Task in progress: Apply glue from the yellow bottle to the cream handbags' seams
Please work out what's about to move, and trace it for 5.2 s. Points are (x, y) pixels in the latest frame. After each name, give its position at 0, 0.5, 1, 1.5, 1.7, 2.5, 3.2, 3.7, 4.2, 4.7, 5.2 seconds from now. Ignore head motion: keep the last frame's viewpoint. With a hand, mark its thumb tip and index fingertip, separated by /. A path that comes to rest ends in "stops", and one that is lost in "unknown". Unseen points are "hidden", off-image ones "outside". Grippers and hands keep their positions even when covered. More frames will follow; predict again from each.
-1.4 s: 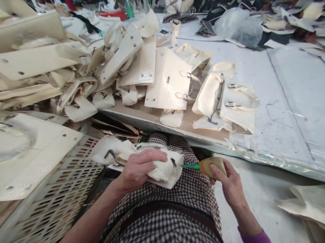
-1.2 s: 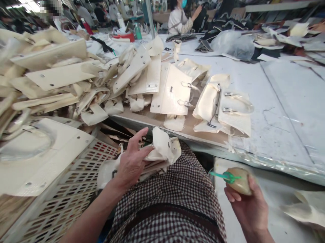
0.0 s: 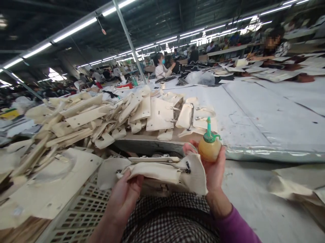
yellow glue bottle with green nozzle: (209, 147) (201, 146) (206, 151) (211, 155) (201, 156) (198, 158) (202, 160) (201, 154) (202, 156) (204, 161) (207, 160)
cream handbag: (155, 175) (165, 173) (149, 165) (151, 170) (155, 172) (156, 174) (159, 175) stops
left hand: (132, 169)/(135, 161) (159, 167)/(166, 156) (171, 167)/(181, 165) (159, 143)/(161, 146) (162, 146)/(164, 148) (165, 148)/(169, 148) (167, 148)/(171, 149) stops
right hand: (223, 144)/(199, 144) (210, 139)/(194, 145) unknown

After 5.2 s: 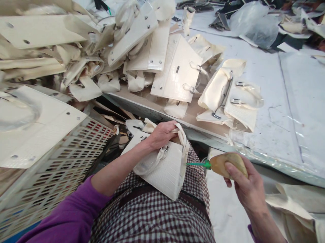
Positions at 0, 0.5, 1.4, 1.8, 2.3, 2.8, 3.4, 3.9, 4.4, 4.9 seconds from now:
yellow glue bottle with green nozzle: (227, 166) (225, 163) (241, 165) (229, 171) (210, 161) (208, 161) (205, 161) (208, 162) (207, 164) (207, 159)
cream handbag: (160, 163) (159, 164) (154, 134) (142, 146) (138, 152) (137, 153) (136, 157) (135, 159) stops
left hand: (178, 133)/(182, 136) (177, 133)/(181, 136) (159, 118)/(165, 115) (158, 150)/(161, 148) (148, 153)/(151, 150) (148, 154)/(151, 151) (149, 161)/(151, 160) (146, 166)/(150, 165) (145, 167)/(149, 166) (142, 162)/(147, 162)
right hand: (224, 163)/(227, 156) (223, 161)/(229, 155) (266, 166)/(233, 153) (234, 169)/(223, 165) (208, 159)/(214, 152) unknown

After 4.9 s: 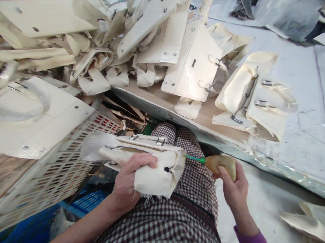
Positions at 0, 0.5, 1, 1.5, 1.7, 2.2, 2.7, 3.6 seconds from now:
yellow glue bottle with green nozzle: (220, 166) (220, 174) (221, 182) (224, 187) (218, 188) (221, 187) (218, 179) (230, 182)
cream handbag: (142, 162) (141, 167) (142, 169) (144, 168) (144, 167) (145, 166) (145, 165) (146, 160)
left hand: (151, 168)/(157, 168) (152, 185)/(156, 181) (152, 186)/(157, 181) (154, 178)/(157, 178) (154, 179)/(157, 178) (154, 178)/(158, 177) (156, 179)/(158, 176) (152, 161)/(159, 158)
right hand: (218, 165)/(224, 159) (220, 169)/(220, 166) (219, 176)/(216, 179) (222, 182)/(218, 185) (218, 181)/(215, 183) (220, 181)/(216, 181) (218, 174)/(220, 173) (232, 175)/(222, 179)

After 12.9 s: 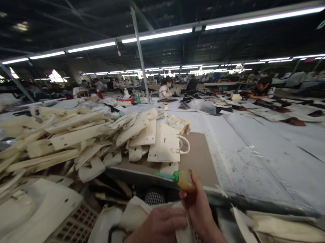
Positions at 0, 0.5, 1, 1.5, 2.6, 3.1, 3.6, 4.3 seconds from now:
yellow glue bottle with green nozzle: (186, 180) (213, 207) (206, 199) (202, 197) (202, 195) (207, 207) (209, 212) (210, 211)
cream handbag: (142, 223) (144, 242) (148, 242) (148, 242) outside stops
right hand: (193, 172)/(188, 184) (215, 208)/(211, 200) (205, 198)/(206, 193) (198, 194)/(202, 190) (198, 194)/(202, 186) (205, 205)/(206, 194) (206, 211)/(206, 200) (207, 208)/(206, 199)

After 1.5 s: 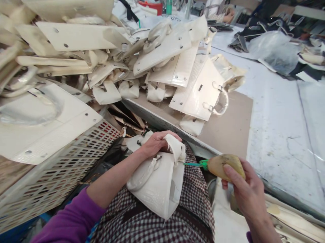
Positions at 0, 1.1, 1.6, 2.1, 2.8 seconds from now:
yellow glue bottle with green nozzle: (225, 167) (225, 165) (227, 177) (226, 181) (225, 180)
left hand: (174, 141)/(179, 142) (176, 145)/(181, 144) (177, 147)/(183, 147) (179, 148)/(185, 148) (182, 148)/(185, 148)
right hand: (225, 165)/(226, 160) (223, 164)/(228, 156) (228, 177)/(229, 165) (225, 181)/(225, 169) (226, 178)/(225, 167)

